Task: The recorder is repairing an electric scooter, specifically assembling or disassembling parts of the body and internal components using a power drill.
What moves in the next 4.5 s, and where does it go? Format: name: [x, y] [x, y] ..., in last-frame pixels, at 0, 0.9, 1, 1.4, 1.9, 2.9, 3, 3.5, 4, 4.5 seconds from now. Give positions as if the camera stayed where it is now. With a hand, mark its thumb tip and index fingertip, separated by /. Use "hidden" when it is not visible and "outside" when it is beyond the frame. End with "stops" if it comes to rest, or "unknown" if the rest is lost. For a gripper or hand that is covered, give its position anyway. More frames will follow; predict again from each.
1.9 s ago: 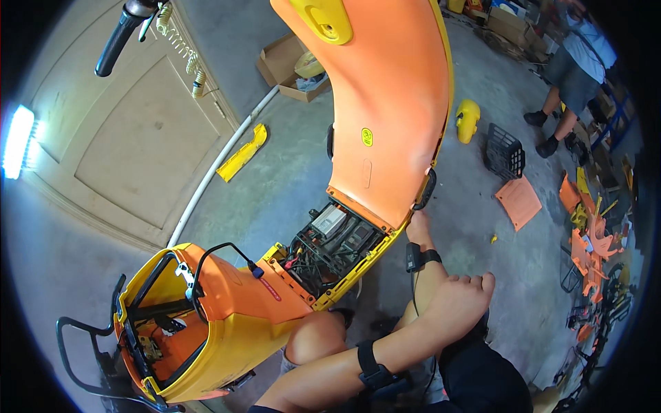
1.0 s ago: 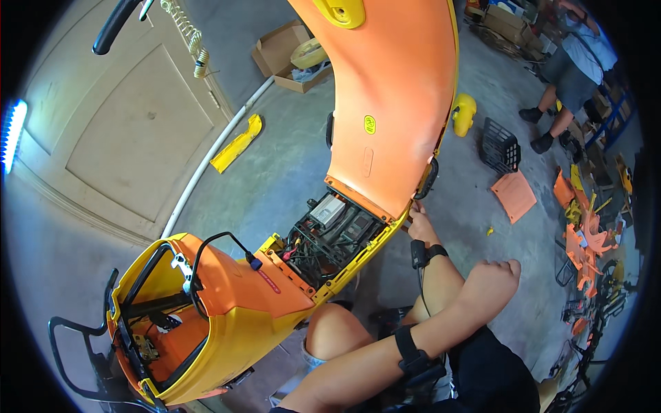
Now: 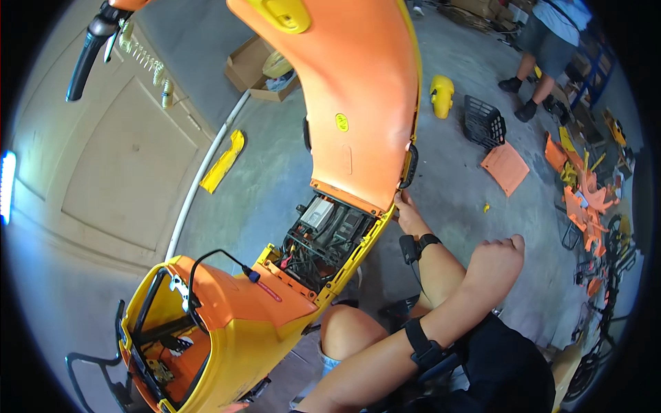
left hand: [505, 259]/[507, 248] [491, 255]/[490, 246] [495, 251]/[494, 244] [492, 258]/[493, 248] [495, 259]/[497, 246] [552, 240]/[549, 232] [551, 241]/[548, 232] [531, 227]/[529, 220] [527, 247]/[525, 242] [511, 238]/[507, 228]
right hand: [398, 191]/[397, 183] [397, 192]/[396, 185] [399, 190]/[394, 184] [402, 185]/[394, 185] [399, 186]/[392, 184] [407, 189]/[396, 195] [406, 194]/[396, 200] [372, 218]/[351, 225] [327, 268]/[327, 284] [329, 270]/[324, 281]

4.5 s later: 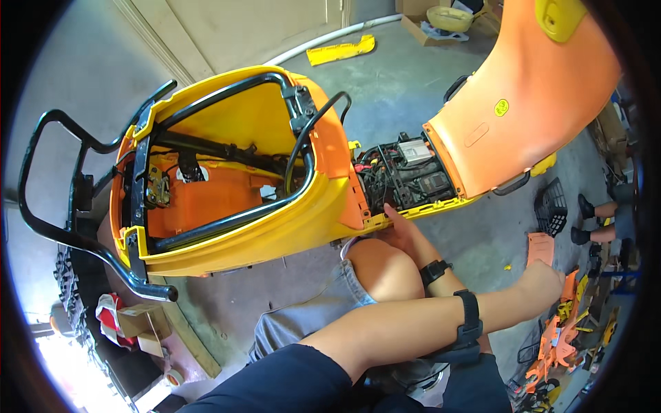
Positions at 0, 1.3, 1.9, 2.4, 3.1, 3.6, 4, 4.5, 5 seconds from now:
black cordless power drill: [395, 284] [395, 284] [395, 284] hidden hidden hidden hidden hidden [498, 279]
left hand: [542, 297]/[545, 288] [501, 206]/[503, 188] [516, 188]/[506, 205] [534, 280]/[530, 276] [545, 252]/[540, 258] [538, 230]/[534, 233] [536, 254]/[535, 249] [539, 240]/[536, 230] [534, 238]/[528, 243]
right hand: [387, 205]/[373, 211] [514, 276]/[507, 270] [503, 261]/[496, 255] [483, 266]/[486, 253] [381, 275]/[385, 268] [379, 281]/[403, 281] [386, 283]/[408, 274] [406, 252]/[416, 241] [502, 279]/[514, 258]

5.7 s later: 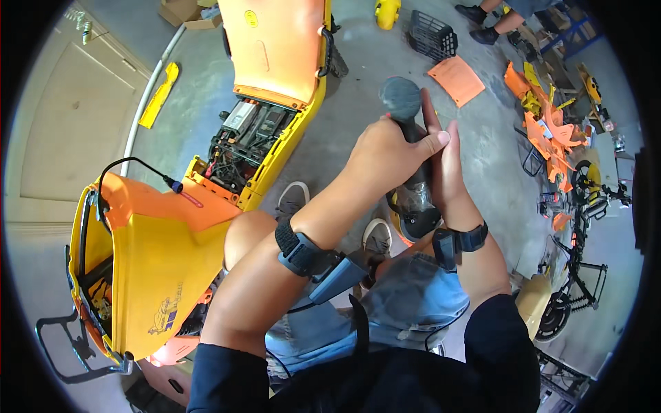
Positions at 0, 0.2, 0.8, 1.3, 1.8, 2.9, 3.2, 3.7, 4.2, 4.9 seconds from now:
black cordless power drill: [410, 148] [417, 143] [370, 95] [328, 85] [361, 94] [379, 102] [380, 99] [385, 88] [402, 102] [330, 113]
left hand: [440, 137]/[410, 141] [435, 129]/[421, 136] [360, 79]/[367, 88] [327, 72]/[332, 82] [363, 73]/[373, 87] [377, 80]/[389, 95] [378, 78]/[393, 93] [376, 66]/[399, 80] [387, 81]/[419, 98] [334, 89]/[365, 90]
right hand: [452, 114]/[418, 97] [487, 132]/[448, 101] [420, 204]/[421, 211] [404, 211]/[406, 207] [401, 203]/[405, 199] [402, 201]/[408, 195] [407, 192]/[413, 187] [442, 158]/[441, 150] [443, 136]/[435, 133] [376, 127]/[372, 122]

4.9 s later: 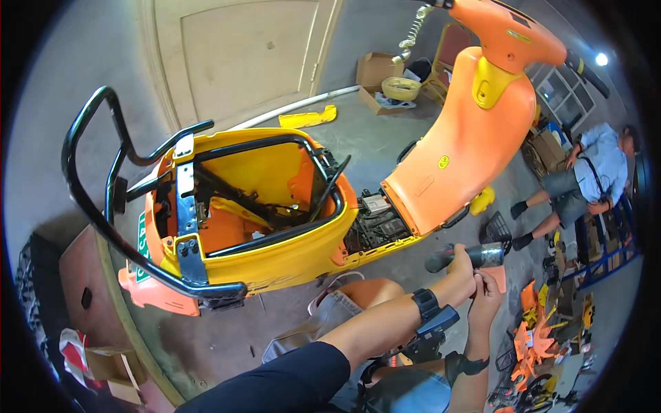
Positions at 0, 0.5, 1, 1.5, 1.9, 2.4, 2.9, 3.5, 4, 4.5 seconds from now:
black cordless power drill: [468, 257] [460, 252] [454, 253] [438, 297] [439, 300] [437, 288] [458, 296] [430, 360] outside hidden
left hand: [462, 244]/[472, 255] [455, 239]/[461, 251] [456, 242]/[454, 254] [451, 298]/[431, 293] [458, 301]/[432, 298] [467, 248]/[465, 256] [449, 252]/[445, 259] [357, 314]/[342, 313] [432, 230]/[424, 239] [362, 205]/[356, 212]
right hand: [479, 276]/[477, 273] [471, 276]/[469, 269] [490, 263]/[478, 259] [462, 277]/[453, 261] [447, 276]/[446, 275] [446, 272]/[442, 274] [466, 287]/[461, 290] [434, 347]/[431, 352] outside outside

